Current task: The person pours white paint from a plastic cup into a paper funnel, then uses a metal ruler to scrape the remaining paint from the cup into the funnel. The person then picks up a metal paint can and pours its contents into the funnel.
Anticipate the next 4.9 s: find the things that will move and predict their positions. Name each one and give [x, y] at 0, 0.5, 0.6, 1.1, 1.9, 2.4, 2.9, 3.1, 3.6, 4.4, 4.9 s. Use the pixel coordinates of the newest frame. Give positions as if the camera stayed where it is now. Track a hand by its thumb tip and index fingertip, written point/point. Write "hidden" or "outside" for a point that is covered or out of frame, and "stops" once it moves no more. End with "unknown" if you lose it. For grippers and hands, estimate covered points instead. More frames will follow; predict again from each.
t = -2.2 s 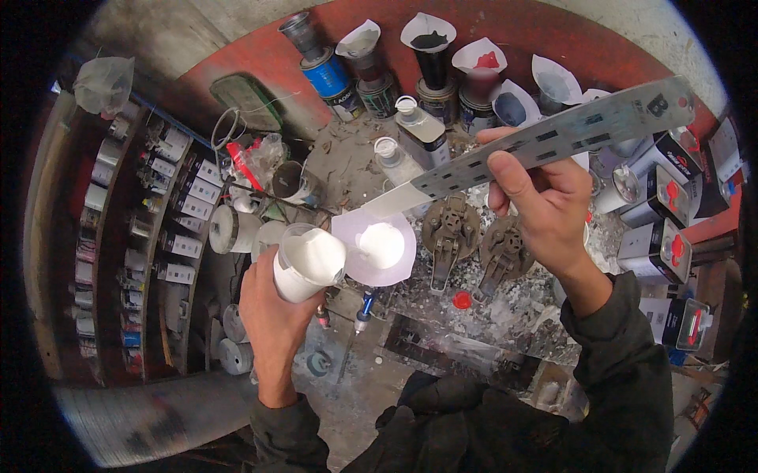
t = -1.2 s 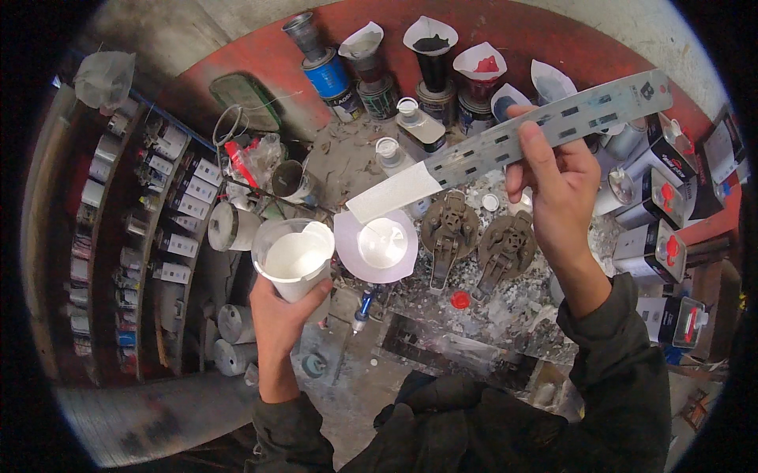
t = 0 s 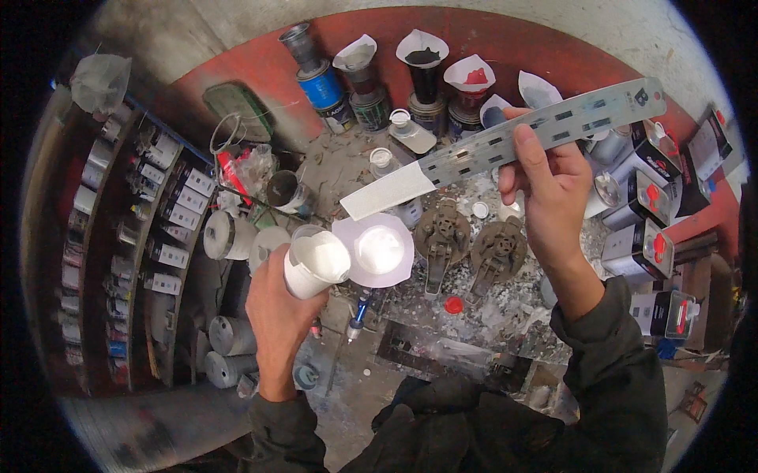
clear plastic mixing cup: [315, 263] [317, 260] [316, 260] [317, 254] [315, 252] [314, 244] [319, 230] [316, 218] [304, 209] [304, 224] [316, 235]
metal mixing ruler: [503, 144] [511, 144] [510, 145] [516, 145] [519, 147] [519, 150] [530, 150] [535, 149] [535, 150] [526, 151] [531, 158]
left hand: [324, 287]/[293, 249] [320, 285]/[290, 245] [318, 285]/[289, 244] [311, 287]/[289, 238] [302, 280]/[286, 230] [295, 268]/[292, 220] [302, 243]/[327, 209] [288, 231]/[318, 194] [272, 222]/[305, 185] [263, 238]/[300, 196] [281, 255]/[296, 203]
right hand: [521, 128]/[502, 113] [519, 133]/[500, 118] [519, 134]/[500, 119] [521, 137]/[501, 122] [514, 141]/[496, 127] [510, 149]/[492, 134] [509, 151]/[492, 136] [512, 152]/[493, 138] [510, 153]/[490, 139] [503, 154]/[486, 137] [513, 157]/[492, 143]

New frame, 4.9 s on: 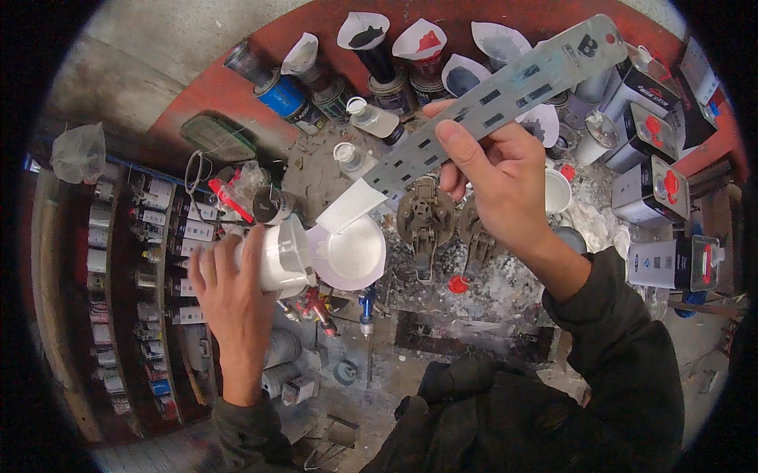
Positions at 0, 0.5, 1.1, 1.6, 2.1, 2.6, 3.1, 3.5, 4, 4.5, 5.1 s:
clear plastic mixing cup: [272, 258] [327, 323] [452, 348] [543, 364] [612, 254] [608, 195] stops
metal mixing ruler: [471, 121] [445, 176] [577, 302] [610, 377] [686, 250] [678, 175] [666, 178] [667, 180] [657, 182] [665, 184] [637, 197]
left hand: [259, 278]/[254, 228] [352, 344]/[340, 301] [459, 365]/[447, 319] [524, 375]/[542, 331] [597, 277]/[602, 229] [606, 220]/[598, 182] [604, 221]/[592, 179] [598, 252]/[583, 212] [493, 344]/[483, 316] [451, 340]/[447, 322] [428, 332]/[433, 324]
right hand: [442, 126]/[421, 115] [478, 144]/[463, 136] [638, 269]/[628, 248] [596, 361]/[588, 364] [679, 242]/[669, 255] [679, 167]/[674, 179] [677, 171]/[675, 175] [683, 181]/[691, 178] [682, 174]/[678, 186] [679, 190]/[680, 187] [413, 281]/[402, 262]

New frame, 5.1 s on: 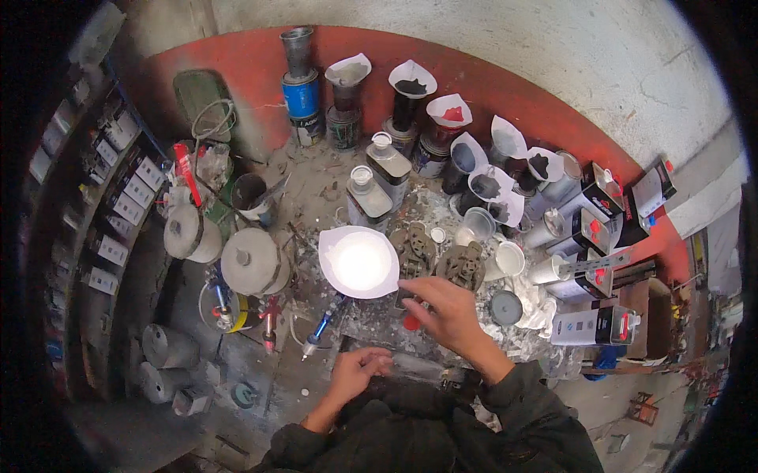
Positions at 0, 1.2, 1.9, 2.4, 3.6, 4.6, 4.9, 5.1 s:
paper funnel with white paint: [359, 261] [359, 261] [359, 242] [355, 241] [353, 240] [348, 249] [376, 258] [359, 262]
left hand: [383, 359]/[387, 353] [310, 247]/[319, 236] [304, 233]/[309, 224] [295, 236]/[299, 225] [293, 237]/[301, 226] [294, 253]/[301, 243] [303, 261]/[318, 242] [268, 267]/[271, 251]
right hand: [408, 302]/[406, 283] [393, 295]/[393, 282] [410, 279]/[411, 268] [413, 278]/[414, 268] [411, 277]/[410, 264] [403, 276]/[403, 264] [423, 294]/[428, 266] [520, 322]/[530, 310]

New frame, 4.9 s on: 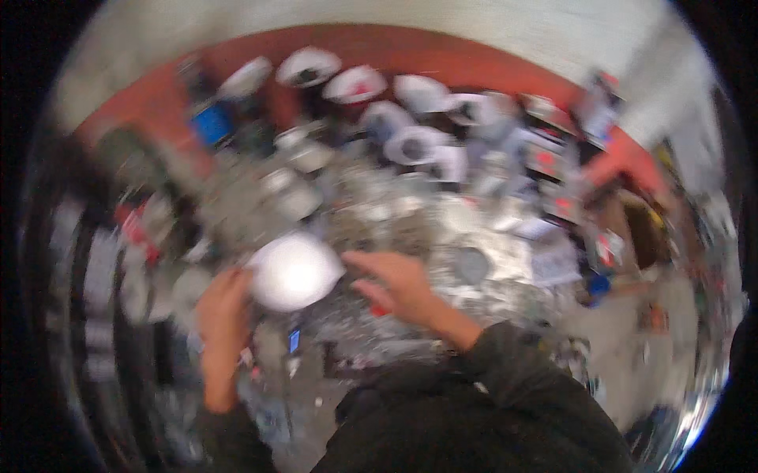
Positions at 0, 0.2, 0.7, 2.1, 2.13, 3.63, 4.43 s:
paper funnel with white paint: [294, 271] [278, 280] stops
rectangular metal can with red handle: [573, 254] [573, 254] [566, 248] [502, 248] [490, 247] [392, 239] [409, 235]
left hand: [236, 297]/[241, 274] [207, 316]/[202, 299] [316, 331]/[306, 313] [379, 378]/[377, 368] [376, 380]/[374, 370] [345, 377]/[341, 370] [347, 377]/[344, 369]
right hand: [357, 287]/[349, 259] [478, 278]/[484, 262] [581, 265]/[589, 254] [539, 306]/[564, 222] [532, 303]/[553, 217] [466, 285]/[389, 206] [482, 289]/[434, 187]

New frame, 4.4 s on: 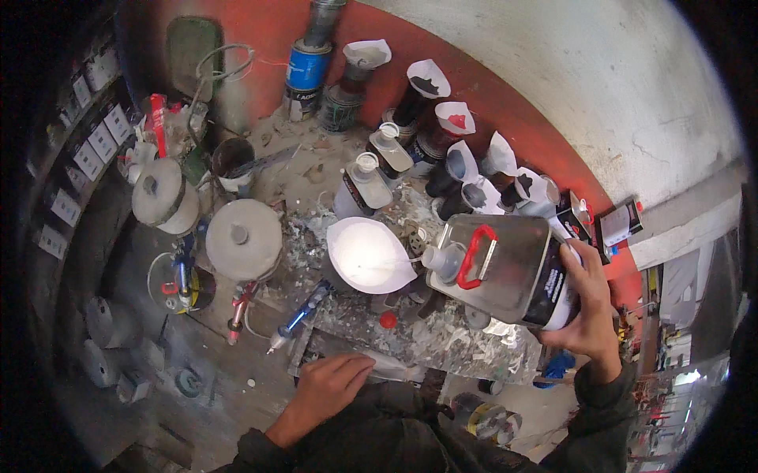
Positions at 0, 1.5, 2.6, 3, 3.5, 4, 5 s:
metal mixing ruler: [562, 282] [562, 282] [572, 296] [563, 315] [560, 311] [499, 251] [471, 224]
paper funnel with white paint: [370, 254] [370, 254] [370, 254] [370, 254] [373, 253] [372, 234] [376, 228]
rectangular metal can with red handle: [507, 270] [556, 349] [568, 341] stops
left hand: [366, 372]/[369, 363] [400, 368]/[405, 359] [245, 284]/[245, 269] [253, 257]/[270, 226] [294, 261]/[306, 246] [290, 261]/[299, 244] [287, 264]/[285, 254]
right hand: [538, 330]/[559, 246] [526, 365]/[545, 381] [577, 295]/[566, 301] [575, 331]/[566, 330] [565, 341]/[561, 339] [544, 266]/[537, 266] [432, 239]/[437, 247]

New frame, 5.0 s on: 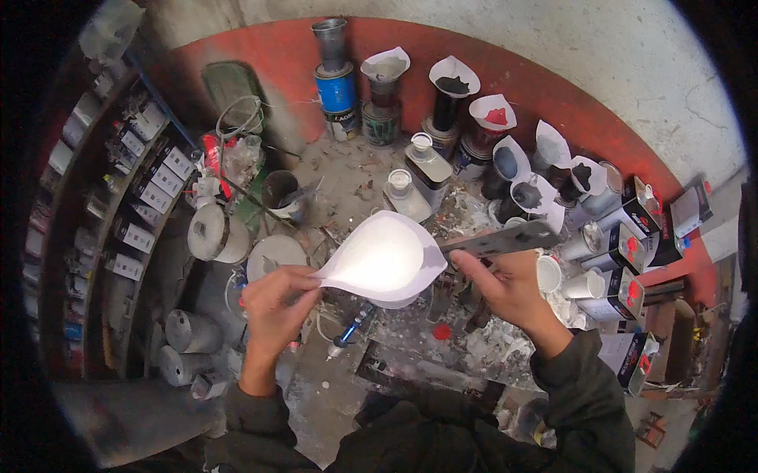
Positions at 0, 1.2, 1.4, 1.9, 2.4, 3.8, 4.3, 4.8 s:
metal mixing ruler: [488, 244] [473, 254] [484, 240] [485, 235] [511, 241] [517, 276] [648, 313] [631, 286]
paper funnel with white paint: [383, 257] [372, 247] [371, 247] [365, 250] [368, 249] [476, 236] [657, 269] [604, 275]
left hand: [316, 289]/[310, 281] [310, 291]/[305, 282] [311, 291]/[306, 283] [312, 293]/[305, 287] [312, 294]/[306, 287] [389, 274]/[382, 269] [626, 269]/[623, 264] [577, 278]/[577, 275]
right hand: [451, 260]/[461, 267] [449, 266]/[443, 255] [463, 250]/[455, 236] [467, 243]/[460, 230] [514, 242]/[504, 225] [559, 287]/[547, 291] [670, 342]/[663, 342] [633, 284]/[628, 287]

